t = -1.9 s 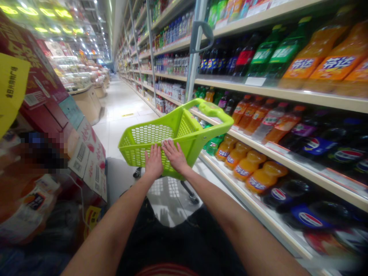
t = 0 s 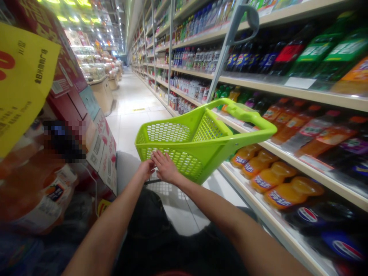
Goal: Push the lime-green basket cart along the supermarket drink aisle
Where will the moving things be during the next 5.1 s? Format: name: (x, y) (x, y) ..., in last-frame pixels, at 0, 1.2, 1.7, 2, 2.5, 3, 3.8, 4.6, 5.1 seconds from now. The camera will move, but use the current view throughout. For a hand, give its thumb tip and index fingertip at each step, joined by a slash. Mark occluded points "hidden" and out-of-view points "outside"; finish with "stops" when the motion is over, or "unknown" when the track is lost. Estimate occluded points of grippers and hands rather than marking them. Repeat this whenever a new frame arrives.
lime-green basket shopping cart: (193, 146) (194, 146) (192, 143) (193, 144) (194, 140) (194, 143) (195, 146) (201, 153) (201, 150)
small white wipe: (155, 153) (143, 151) (154, 147) (161, 158) (174, 154) (183, 148) (234, 130) (234, 136) (197, 146)
left hand: (155, 162)/(155, 161) (138, 172)/(136, 159) (146, 168)/(146, 155) unknown
right hand: (158, 168)/(152, 157) (144, 161)/(139, 157) (156, 157)/(149, 151) (162, 166)/(156, 161) (176, 165)/(169, 159) (186, 160)/(178, 152) (233, 146)/(228, 131) (236, 147)/(231, 134) (204, 155)/(194, 145)

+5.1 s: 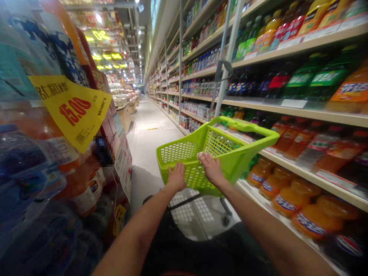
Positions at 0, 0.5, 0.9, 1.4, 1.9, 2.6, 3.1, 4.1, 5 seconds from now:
lime-green basket shopping cart: (204, 159) (205, 156) (205, 156) (207, 156) (208, 155) (206, 150) (202, 150) (197, 148) (198, 149)
small white wipe: (201, 156) (190, 159) (200, 156) (192, 160) (190, 159) (193, 158) (194, 161) (176, 171) (175, 170)
left hand: (183, 181)/(182, 164) (177, 180)/(176, 164) (179, 182)/(177, 165) (173, 182)/(172, 166) (181, 184)/(178, 166) (188, 183)/(187, 165) (178, 185)/(182, 170) (167, 185)/(167, 170) (170, 186)/(171, 171)
right hand: (207, 164)/(198, 156) (195, 169)/(186, 158) (204, 167)/(196, 156) (197, 171)/(189, 159) (197, 167)/(189, 157) (198, 169)/(190, 159) (198, 169)/(191, 160) (179, 182)/(173, 175) (178, 179)/(172, 173)

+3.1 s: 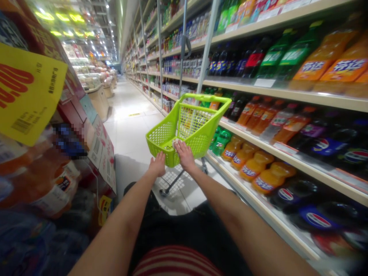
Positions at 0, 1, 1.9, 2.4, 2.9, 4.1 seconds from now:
small white wipe: (177, 144) (160, 157) (158, 155) hidden hidden (187, 149)
left hand: (162, 170)/(165, 154) (151, 171)/(151, 156) (154, 172)/(154, 157) (154, 173)/(153, 158) (155, 169)/(155, 155) (178, 172)/(179, 156)
right hand: (181, 152)/(174, 144) (163, 166)/(157, 160) (162, 164)/(155, 158) (169, 169)/(160, 162) (167, 168)/(160, 162) (193, 156)/(185, 147)

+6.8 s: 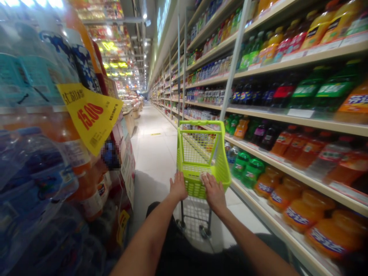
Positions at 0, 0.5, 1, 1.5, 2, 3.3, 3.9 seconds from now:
lime-green basket shopping cart: (201, 161) (206, 164) (208, 161) (210, 160) (209, 159) (207, 158) (206, 157)
small white wipe: (204, 177) (201, 176) (200, 176) (211, 176) (207, 176) (228, 175) (225, 173)
left hand: (187, 190)/(181, 173) (185, 198)/(181, 178) (187, 190)/(185, 173) (191, 191)/(196, 176) (199, 194)/(200, 178) (192, 188)/(194, 174) (192, 188)/(194, 174)
right hand: (209, 187)/(202, 175) (204, 186)/(198, 175) (205, 186)/(198, 174) (216, 186)/(209, 175) (216, 189)/(207, 178) (229, 186)/(224, 175) (226, 184)/(221, 173)

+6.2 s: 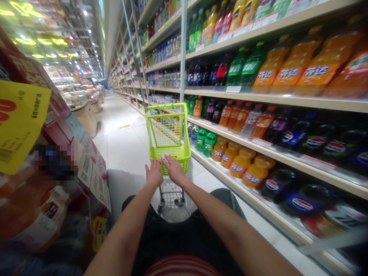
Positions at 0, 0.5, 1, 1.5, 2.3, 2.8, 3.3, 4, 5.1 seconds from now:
small white wipe: (164, 159) (170, 157) (175, 158) (157, 169) (158, 166) (164, 169) (168, 165) (170, 166) (162, 161)
left hand: (159, 174)/(159, 161) (158, 174)/(159, 161) (157, 175)/(157, 161) (151, 183)/(152, 168) (159, 173)/(159, 171) (160, 182)/(162, 173) (161, 183)/(161, 171) (161, 175)/(159, 161) (152, 180)/(152, 168)
right hand: (170, 167)/(163, 160) (173, 165)/(168, 158) (178, 166)/(172, 157) (159, 177)/(153, 172) (162, 176)/(157, 168) (165, 178)/(160, 174) (171, 174)/(163, 169) (175, 172)/(169, 167) (166, 169)/(159, 164)

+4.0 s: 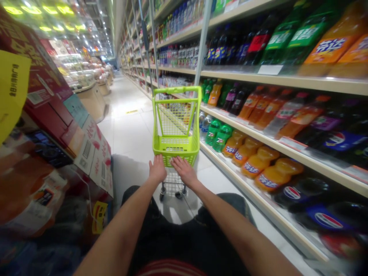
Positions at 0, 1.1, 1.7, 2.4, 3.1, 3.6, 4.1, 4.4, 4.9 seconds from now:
small white wipe: (174, 160) (165, 154) (178, 162) (191, 160) (188, 154) (173, 158) (163, 165) (154, 158) (162, 158)
left hand: (162, 170)/(161, 154) (152, 174)/(153, 160) (167, 176)/(170, 162) (176, 175)/(181, 160) (176, 173)/(180, 160) (163, 174)/(165, 159) (152, 176)/(154, 162) (148, 175)/(150, 160) (151, 173)/(153, 158)
right hand: (179, 168)/(171, 162) (169, 164)/(161, 158) (181, 170)/(174, 164) (196, 170)/(187, 161) (194, 166)/(186, 157) (178, 169)/(169, 162) (167, 174)/(160, 169) (156, 167)/(150, 161) (167, 169)/(159, 163)

